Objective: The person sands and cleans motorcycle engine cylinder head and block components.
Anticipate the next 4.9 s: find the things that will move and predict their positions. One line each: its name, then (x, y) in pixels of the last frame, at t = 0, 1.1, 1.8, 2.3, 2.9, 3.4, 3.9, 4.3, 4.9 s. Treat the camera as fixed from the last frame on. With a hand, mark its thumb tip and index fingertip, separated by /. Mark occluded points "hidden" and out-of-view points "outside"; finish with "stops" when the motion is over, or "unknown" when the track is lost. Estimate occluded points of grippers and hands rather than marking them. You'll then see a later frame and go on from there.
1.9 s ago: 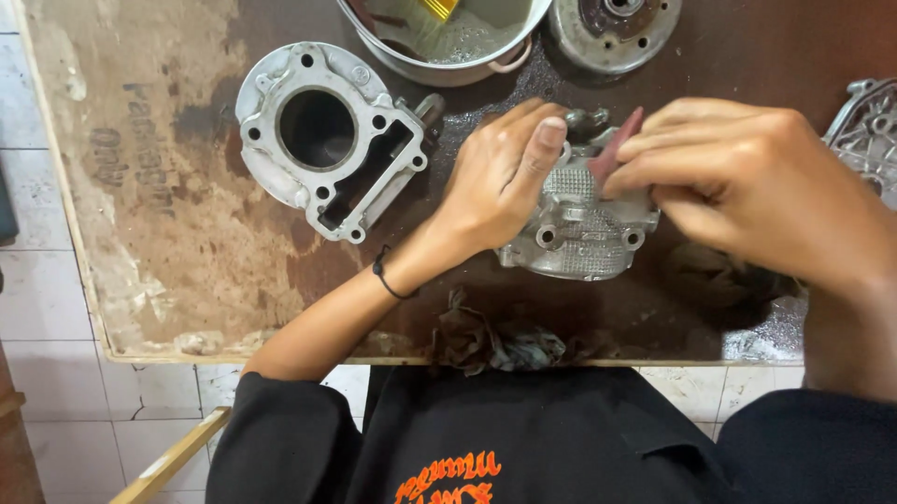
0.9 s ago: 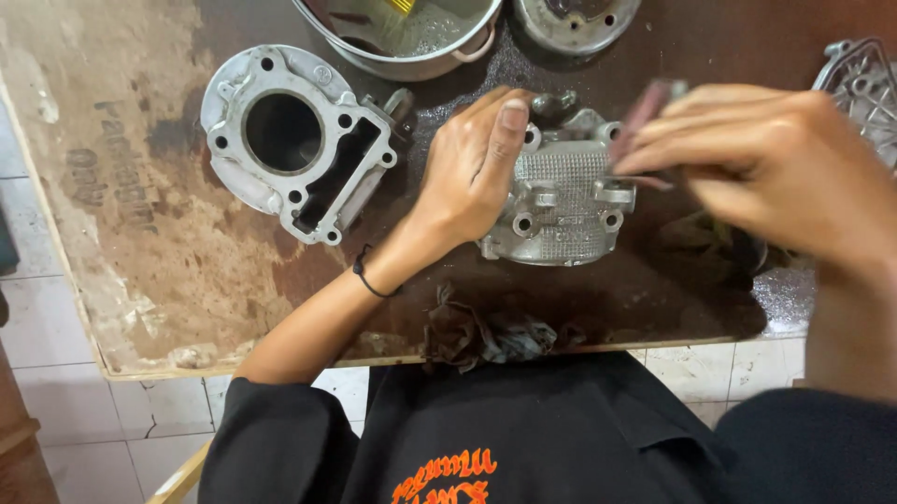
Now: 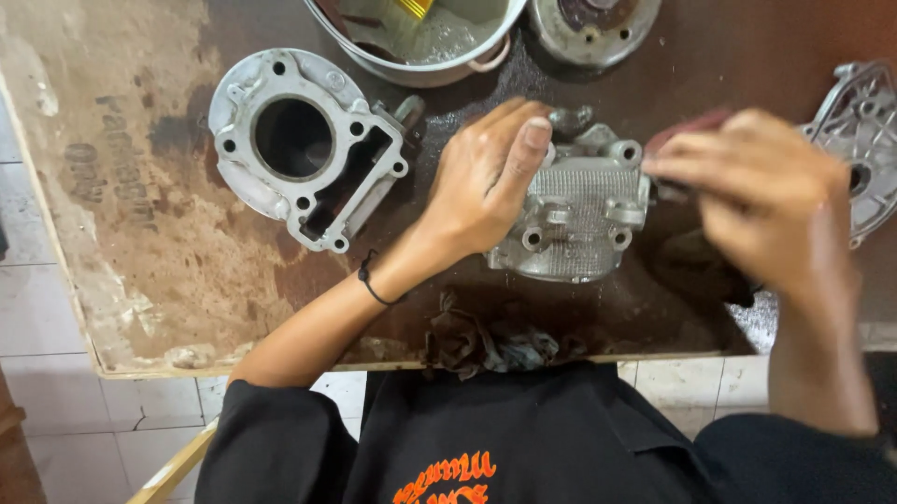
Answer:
folded reddish sandpaper: (681, 143) (666, 228) (562, 283) (554, 299) (549, 290) (581, 316) (603, 304) (609, 287) (563, 309)
left hand: (533, 126)/(546, 119) (542, 117)/(549, 120) (541, 124)/(544, 134) (539, 120)/(548, 132) (543, 118)/(547, 131) (543, 128)/(548, 119) (539, 126)/(544, 127) (545, 215)/(537, 120) (523, 268)/(489, 161)
right hand: (718, 164)/(669, 166) (684, 232)/(658, 230) (556, 298)/(560, 283) (543, 306)/(535, 300) (554, 286)/(540, 277) (586, 295)/(573, 279) (601, 290)/(598, 278) (603, 284)/(617, 260) (565, 295)/(573, 289)

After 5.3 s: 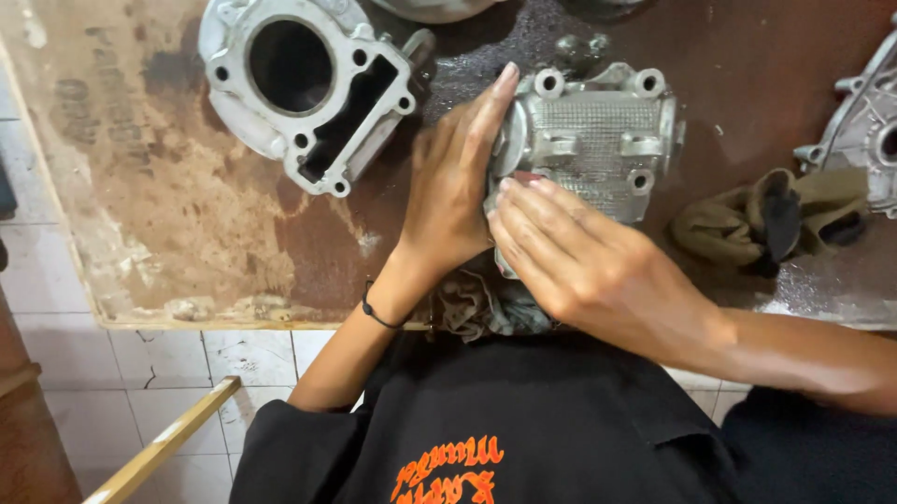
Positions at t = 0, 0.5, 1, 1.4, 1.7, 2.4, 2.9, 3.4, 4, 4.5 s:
silver cylinder head: (591, 147) (585, 159) (585, 159) (765, 94) (770, 59) stops
finned cylinder block: (306, 84) (306, 84) (306, 84) (306, 84) (306, 84) (465, 151) (559, 160) (571, 164) (569, 167) (563, 175)
folded reddish sandpaper: (516, 193) (663, 252) (750, 204) (840, 192) (777, 212) (651, 188) (542, 161) (535, 147) (536, 159) (518, 178)
left hand: (521, 184)/(495, 97) (555, 228)/(493, 92) (548, 234)/(498, 91) (674, 178)/(657, 26) (640, 214)/(645, 85) (443, 56)/(486, 48) (507, 38)/(602, 77) (496, 39)/(610, 78) (479, 49)/(604, 86) (475, 76)/(584, 94)
right hand: (530, 246)/(497, 223) (657, 256)/(647, 244) (783, 224)/(746, 204) (850, 214)/(821, 200) (805, 219)/(777, 194) (631, 186)/(652, 187) (544, 231)/(521, 187) (549, 219)/(511, 167) (554, 208)/(514, 186) (534, 215)/(515, 203)

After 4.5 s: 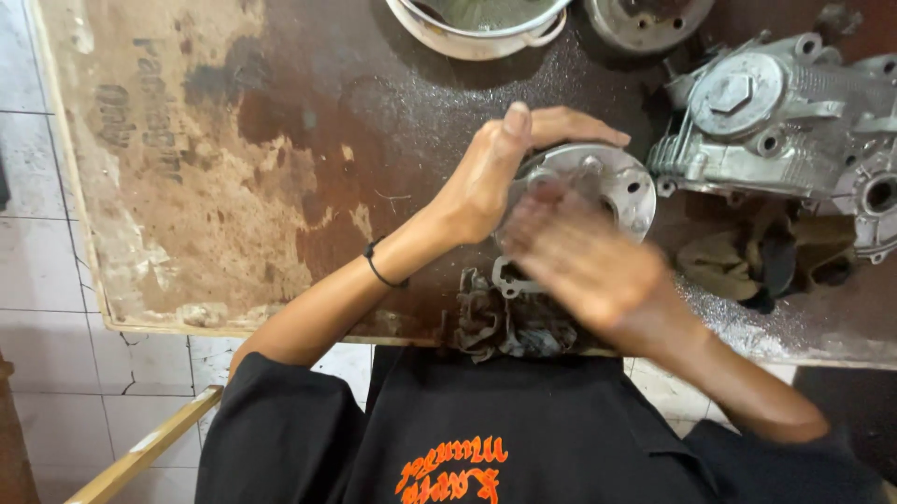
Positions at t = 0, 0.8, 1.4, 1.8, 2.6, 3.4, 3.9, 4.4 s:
finned cylinder block: (582, 207) (572, 198) (575, 192) (585, 163) (584, 130) (591, 147) (572, 147) (551, 153)
folded reddish sandpaper: (535, 207) (572, 212) (549, 241) (551, 254) hidden hidden hidden hidden
left hand: (511, 115)/(602, 135) (547, 185)/(589, 126) (572, 177)/(547, 118) (601, 209)/(552, 69) (587, 206)/(567, 49) (602, 130)/(617, 74) (593, 249)/(551, 87) (537, 225)/(486, 98)
right hand: (548, 242)/(532, 230) (569, 265)/(570, 239) (538, 254)/(553, 236) (542, 272)/(565, 260) (557, 234)/(553, 210) (544, 231)/(538, 203) (539, 245)/(530, 209) (541, 241)/(544, 214)

